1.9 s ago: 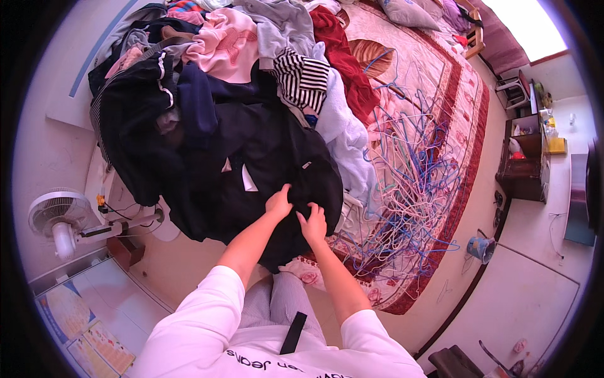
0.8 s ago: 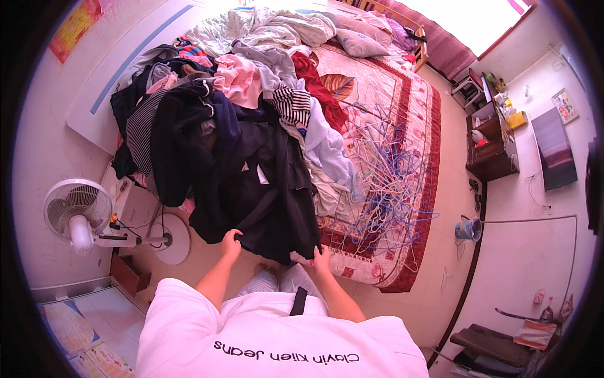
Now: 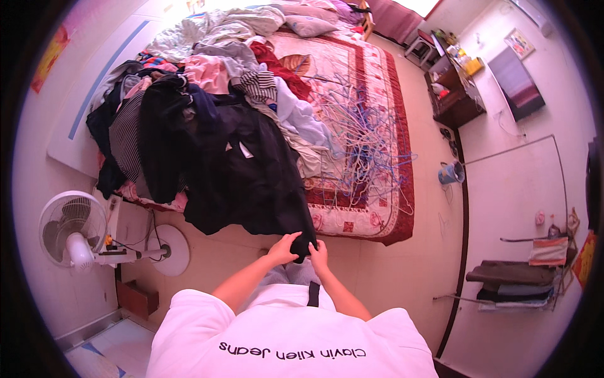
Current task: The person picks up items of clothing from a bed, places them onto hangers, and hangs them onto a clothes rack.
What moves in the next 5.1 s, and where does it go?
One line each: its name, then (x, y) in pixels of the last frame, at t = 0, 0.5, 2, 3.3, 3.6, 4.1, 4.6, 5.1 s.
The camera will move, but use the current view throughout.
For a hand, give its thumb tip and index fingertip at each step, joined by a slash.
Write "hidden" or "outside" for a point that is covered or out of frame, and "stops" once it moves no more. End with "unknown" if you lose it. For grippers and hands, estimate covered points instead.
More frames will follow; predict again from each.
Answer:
black trousers: (293, 210) (306, 217) (390, 230) (318, 213) (315, 212) (312, 212) (310, 215) (316, 207)
purple wire hanger: hidden hidden hidden hidden hidden (334, 179) (331, 179) (335, 162)
left hand: (297, 255)/(301, 233) (319, 255)/(320, 234) (354, 221)/(339, 224) (311, 192)/(305, 185) (302, 188)/(301, 184) (295, 199)/(292, 199) (290, 210)/(288, 205) (301, 196)/(297, 192)
right hand: (310, 241)/(312, 240) (323, 248)/(320, 237) (424, 209)/(418, 207) (344, 217)/(345, 212) (334, 204)/(337, 202) (334, 199)/(336, 193) (329, 190)/(333, 190) (334, 166)/(333, 169)

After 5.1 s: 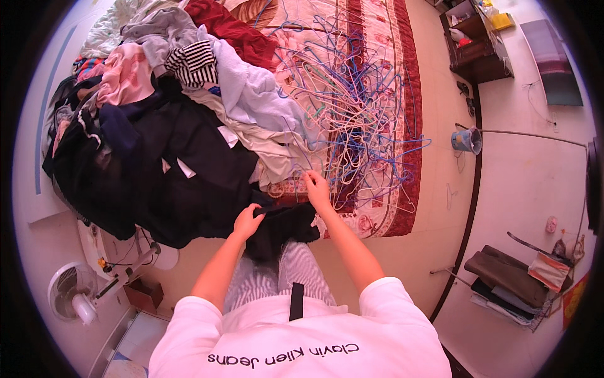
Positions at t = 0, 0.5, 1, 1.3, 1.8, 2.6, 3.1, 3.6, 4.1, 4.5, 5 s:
black trousers: (283, 227) (282, 240) (283, 257) (291, 263) (307, 278) (305, 295) (310, 303) (296, 272) (286, 266) (287, 264) (295, 273)
purple wire hanger: (307, 163) (308, 217) (315, 248) (320, 254) (320, 245) (328, 253) (345, 266) (335, 273) (300, 235) (295, 231) (294, 244)
left hand: (263, 215)/(259, 208) (268, 227)/(253, 214) (268, 239)/(252, 236) (278, 241)/(259, 237) (300, 257)/(283, 247) (309, 281)/(309, 270) (312, 287)/(314, 276) (295, 293)/(304, 284) (255, 270)/(270, 260) (245, 262)/(259, 249) (268, 270)/(279, 258)
right hand: (303, 175)/(303, 177) (321, 229)/(321, 226) (348, 266)/(346, 258) (358, 268)/(356, 260) (345, 258)/(344, 250) (347, 266)/(343, 259) (375, 227)/(379, 219) (321, 229)/(323, 213) (331, 221)/(333, 218) (334, 224)/(336, 219) (319, 247)/(326, 242)

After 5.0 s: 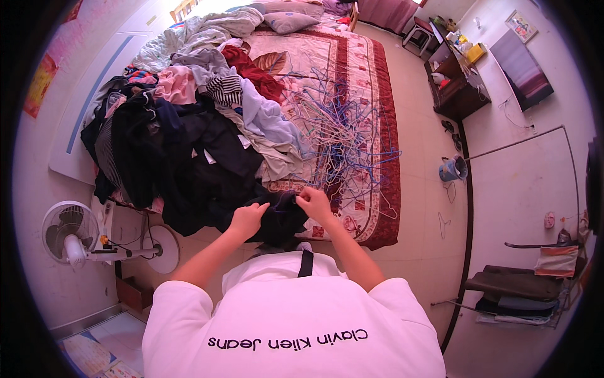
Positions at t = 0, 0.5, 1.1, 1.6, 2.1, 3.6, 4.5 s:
black trousers: (279, 220) (288, 218) (301, 206) (321, 196) (323, 218) (429, 346) (484, 313)
purple wire hanger: (281, 199) (293, 190) (313, 175) (336, 158) (347, 198) (447, 339) (493, 313)
left hand: (258, 215)/(268, 204) (285, 202)/(287, 190) (280, 184)/(280, 166) (293, 150)/(291, 149) (306, 174)/(309, 175) (398, 359)/(410, 350) (454, 326)/(470, 318)
right hand: (299, 197)/(305, 197) (299, 185)/(301, 185) (347, 160)/(345, 175) (385, 181)/(384, 179) (386, 232)/(394, 229) (406, 352)/(412, 345) (469, 320)/(470, 319)

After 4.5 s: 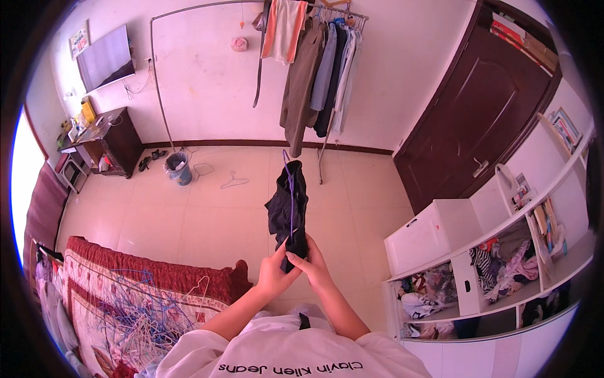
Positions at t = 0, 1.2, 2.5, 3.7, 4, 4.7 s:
black trousers: (288, 210) (285, 143) (295, 88) (296, 62) (297, 66) (298, 71)
purple wire hanger: (291, 191) (297, 100) (303, 45) (313, 10) (313, 11) (312, 20)
left hand: (301, 266)/(293, 238) (311, 146)/(304, 131) (299, 71)/(298, 60) (312, 27)/(311, 23) (312, 26)/(310, 23) (310, 38)/(308, 33)
right hand: (290, 254)/(296, 232) (304, 132)/(304, 127) (296, 63)/(298, 61) (309, 19)/(309, 19) (309, 19)/(308, 19) (308, 29)/(308, 30)

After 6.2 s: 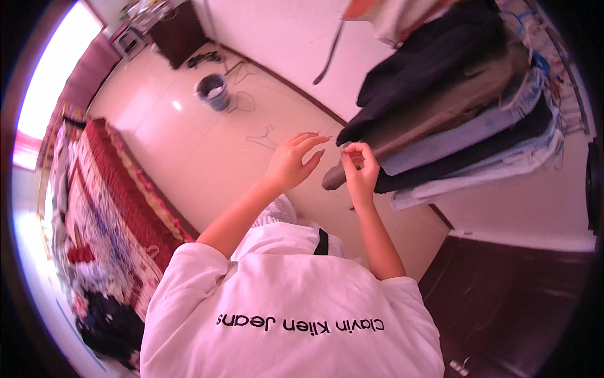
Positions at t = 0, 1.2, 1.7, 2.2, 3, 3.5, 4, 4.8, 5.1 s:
left hand: (322, 153)/(327, 140) (164, 289)/(156, 282) (159, 331)/(152, 328) (138, 328)/(133, 325) (125, 332)/(122, 331) (131, 356)/(128, 355) (134, 358)/(131, 357) (114, 350)/(113, 349) (108, 343)/(107, 342)
right hand: (344, 153)/(347, 152) (164, 276)/(162, 277) (155, 319)/(154, 321) (134, 313)/(133, 314) (120, 323)/(119, 323) (125, 348)/(124, 349) (132, 355)/(131, 355) (114, 347)/(112, 347) (109, 340)/(107, 339)

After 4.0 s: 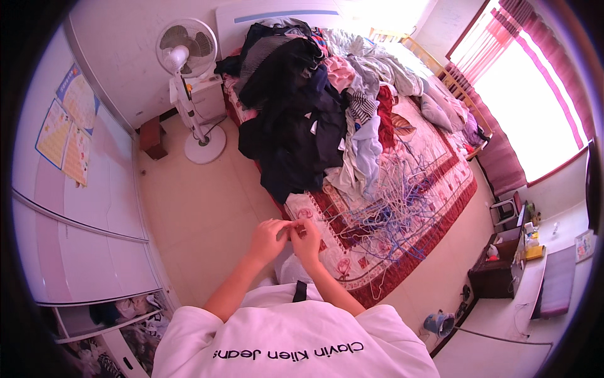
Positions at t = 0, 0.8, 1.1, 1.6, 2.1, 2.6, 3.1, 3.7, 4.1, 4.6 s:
black garment: (319, 139) (319, 139) (319, 139) (319, 139) (319, 139) (319, 139) (321, 136) (309, 150) (304, 150) (306, 159)
left hand: (286, 233)/(289, 224) (298, 159)/(300, 153) (312, 151)/(314, 146) (313, 139)/(318, 135) (297, 124)/(300, 123) (297, 112)/(303, 109) (291, 121)/(292, 117) (269, 160)/(269, 162) (268, 150)/(267, 151) (291, 156)/(294, 161)
right hand: (291, 228)/(292, 225) (300, 158)/(303, 155) (313, 152)/(316, 150) (316, 140)/(319, 139) (301, 130)/(304, 129) (303, 119)/(303, 124) (304, 113)/(303, 121) (291, 174)/(287, 180) (292, 171)/(294, 169) (293, 188)/(296, 184)

